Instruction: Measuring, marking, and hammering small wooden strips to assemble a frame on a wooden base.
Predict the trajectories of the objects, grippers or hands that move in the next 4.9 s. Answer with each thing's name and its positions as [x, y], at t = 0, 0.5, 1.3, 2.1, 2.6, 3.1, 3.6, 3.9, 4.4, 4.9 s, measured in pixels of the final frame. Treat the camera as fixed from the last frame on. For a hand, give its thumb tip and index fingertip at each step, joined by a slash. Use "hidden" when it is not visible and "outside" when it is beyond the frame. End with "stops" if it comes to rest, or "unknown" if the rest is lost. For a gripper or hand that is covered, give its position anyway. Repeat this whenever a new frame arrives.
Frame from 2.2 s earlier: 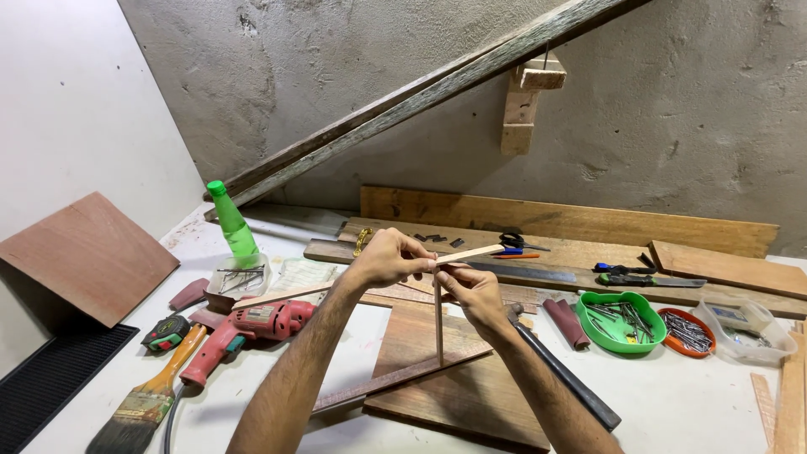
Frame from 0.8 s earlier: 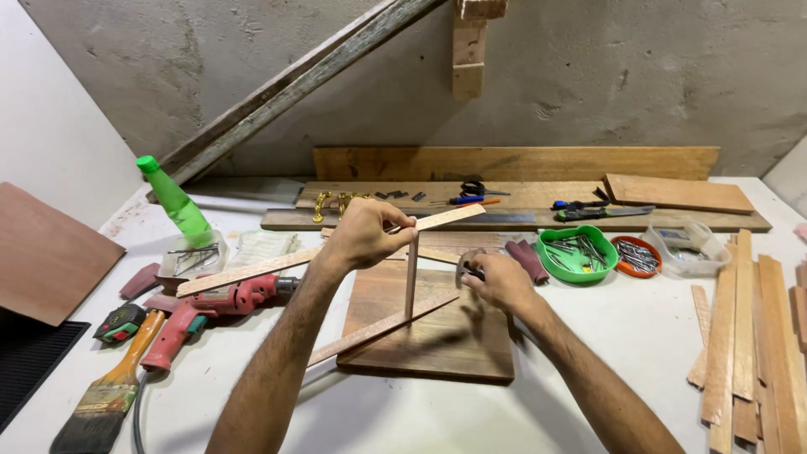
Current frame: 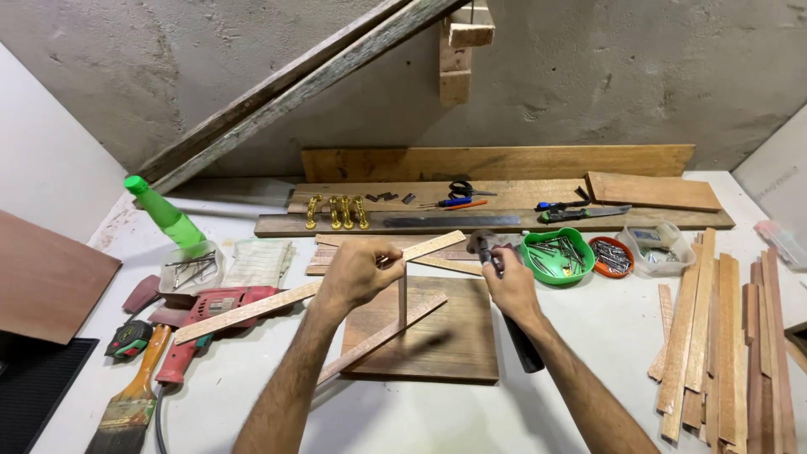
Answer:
claw hammer with black handle: [507, 300] [472, 244] [403, 228] [396, 226] [394, 215] [403, 221] [409, 228] [408, 235] [406, 227] [405, 234]
H-shaped frame of wooden strips: [402, 293] [390, 279] [378, 284] [378, 289] stops
left hand: [399, 261]/[397, 258] [397, 252]/[395, 248] [384, 267]/[380, 247] [382, 267]/[374, 255] stops
right hand: [486, 263]/[493, 252] [422, 243]/[431, 220] [389, 260]/[390, 237] [386, 261]/[387, 237] [387, 240]/[385, 223] [400, 245]/[401, 230] [404, 250]/[409, 240] [404, 256]/[412, 246] [404, 247]/[411, 246] [402, 256]/[410, 245]

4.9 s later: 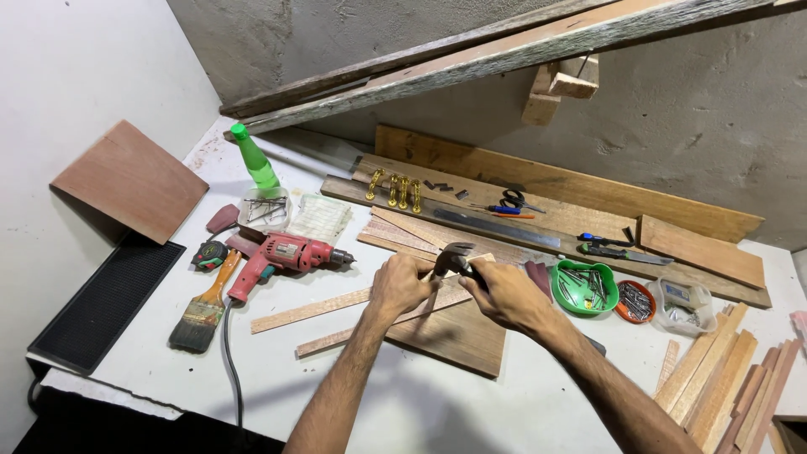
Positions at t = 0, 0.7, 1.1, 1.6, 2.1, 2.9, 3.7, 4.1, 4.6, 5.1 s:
claw hammer with black handle: [474, 272] [474, 272] [474, 272] [475, 276] [471, 278] [531, 296] [491, 313] [456, 310] [508, 325] [524, 334]
H-shaped frame of wooden strips: [430, 296] [430, 296] [429, 297] [430, 300] [431, 298] [434, 283] [431, 274] [427, 272] [484, 301] [500, 307]
left hand: [438, 279]/[438, 272] [437, 283]/[435, 271] [437, 284]/[437, 273] [438, 288]/[436, 276] [436, 288]/[437, 272] [428, 266]/[424, 250] [419, 255]/[423, 238] [421, 254]/[424, 243] [438, 275]/[444, 259] [442, 286]/[444, 275]
right hand: [464, 281]/[471, 270] [466, 280]/[471, 274] [464, 281]/[469, 273] [466, 285]/[471, 278] [461, 288]/[471, 278] [501, 250]/[503, 253] [459, 276]/[470, 275] [425, 281]/[437, 276] [477, 294]/[485, 295] [495, 299]/[509, 298]

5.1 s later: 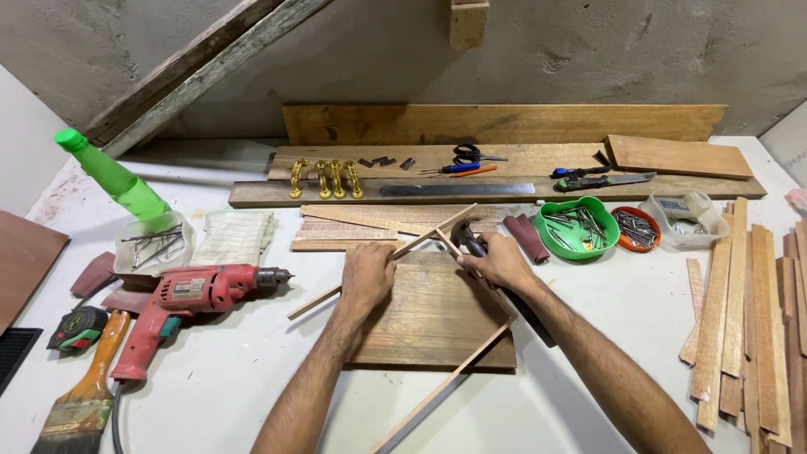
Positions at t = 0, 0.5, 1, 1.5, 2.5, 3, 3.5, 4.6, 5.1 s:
claw hammer with black handle: [507, 288] [546, 302] [563, 320] [582, 354] stops
H-shaped frame of wooden strips: [469, 267] [466, 274] [452, 259] [452, 254] [446, 244] [427, 229] [423, 231] [414, 223] [421, 221]
left hand: [394, 263]/[393, 248] [480, 349]/[462, 324] [443, 325]/[441, 323] [435, 345]/[430, 324] [359, 282]/[352, 261] [311, 290]/[309, 283] [340, 326]/[336, 316] [370, 323]/[358, 313] [377, 316]/[364, 299]
right hand: [461, 260]/[477, 254] [518, 273]/[531, 259] [545, 312]/[560, 298] [514, 304]/[513, 277] [481, 295]/[471, 288] [477, 263]/[470, 258] [462, 306]/[476, 292] [471, 276]/[480, 269] [484, 285]/[498, 276]

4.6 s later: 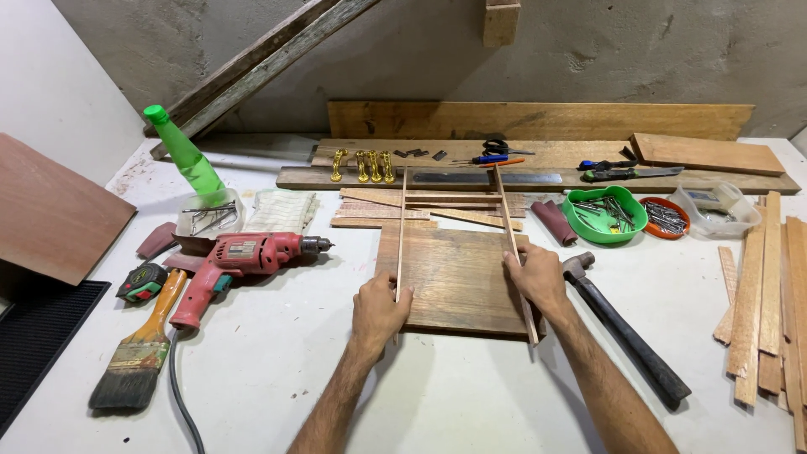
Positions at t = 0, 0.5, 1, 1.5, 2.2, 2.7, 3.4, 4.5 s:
H-shaped frame of wooden strips: [451, 202] [458, 199] [453, 189] [453, 189] [459, 190] [442, 191] [420, 157] [420, 157]
left hand: [409, 290]/[396, 282] [416, 283]/[403, 268] [589, 318]/[586, 305] [661, 334]/[669, 317] [443, 226]/[427, 202] [397, 232]/[389, 223] [349, 233]/[353, 222] [320, 225]/[321, 208]
right hand: [505, 254]/[514, 250] [518, 262]/[531, 257] [640, 295]/[651, 289] [720, 326]/[747, 307] [513, 256]/[524, 231] [498, 250]/[508, 228] [387, 216]/[384, 213] [401, 199]/[396, 199]

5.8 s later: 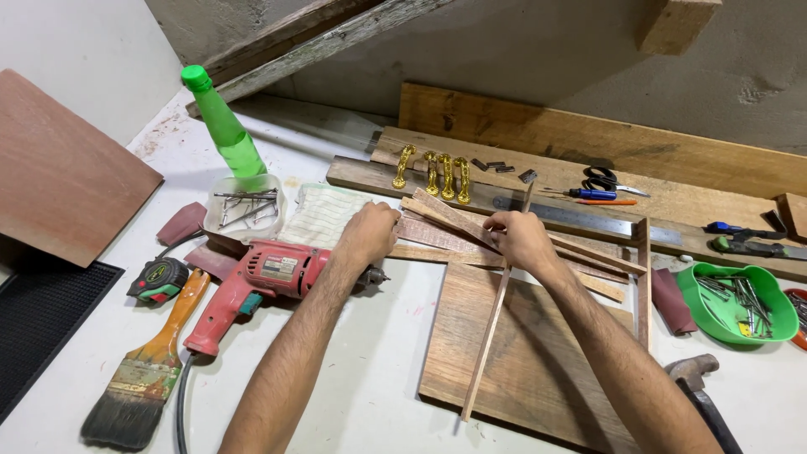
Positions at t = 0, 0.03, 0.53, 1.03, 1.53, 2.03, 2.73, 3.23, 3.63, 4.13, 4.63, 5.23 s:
short wooden strip: [450, 213] [451, 213] [456, 210] [455, 212] [451, 217] [456, 205] [456, 206] [445, 217] [438, 223] [449, 228] [444, 243] [432, 239]
longer pale wooden strip: hidden hidden [443, 241] [445, 242] [445, 249] [440, 249] [441, 237] [443, 235] [438, 234] [432, 234] [426, 234] [419, 234]
left hand: [386, 231]/[396, 222] [385, 231]/[396, 222] [380, 229]/[391, 225] [392, 223]/[396, 227] [399, 229]/[397, 222] [389, 234]/[395, 226] [387, 231]/[397, 224] [393, 231]/[400, 221] [413, 224]/[407, 212] [425, 218]/[420, 203] [380, 251]/[381, 233] [378, 241]/[388, 231]
right hand: [494, 237]/[488, 229] [493, 237]/[488, 229] [494, 232]/[491, 223] [493, 234]/[490, 226] [493, 238]/[489, 232] [491, 231]/[488, 223] [490, 231]/[487, 222] [488, 237]/[479, 228] [482, 240]/[478, 237] [479, 239]/[468, 234] [481, 243]/[476, 234] [476, 249]/[472, 239]

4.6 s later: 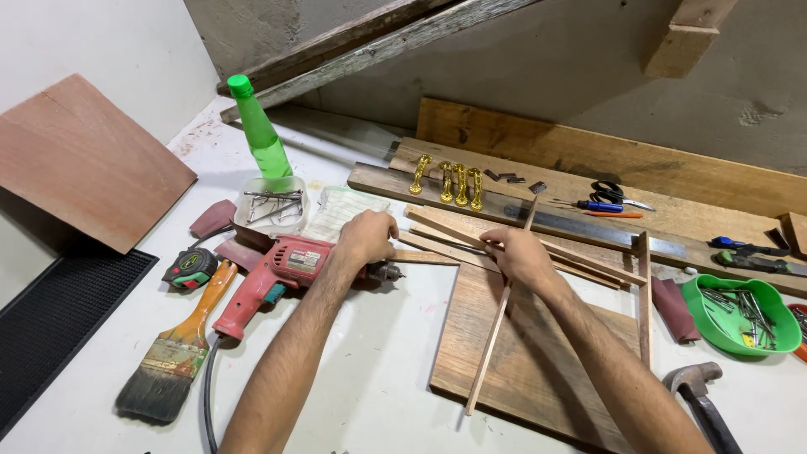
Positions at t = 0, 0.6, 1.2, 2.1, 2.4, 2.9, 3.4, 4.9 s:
short wooden strip: [451, 250] [440, 245] [444, 238] [441, 241] [448, 253] [453, 237] [473, 239] [543, 292]
longer pale wooden strip: [435, 240] [428, 240] [426, 231] [433, 237] [446, 242] [471, 218] [444, 216] [444, 250]
left hand: [391, 254]/[392, 238] [388, 244]/[399, 236] [361, 227]/[365, 217] [383, 245]/[383, 233] [406, 244]/[411, 238] [435, 250]/[437, 244] [442, 244]/[440, 241] [486, 324]/[485, 301]
right hand: [487, 251]/[483, 243] [482, 256]/[479, 247] [492, 248]/[491, 231] [489, 248]/[493, 229] [485, 265]/[482, 255] [475, 249]/[471, 235] [482, 245]/[472, 249] [571, 321]/[565, 311]

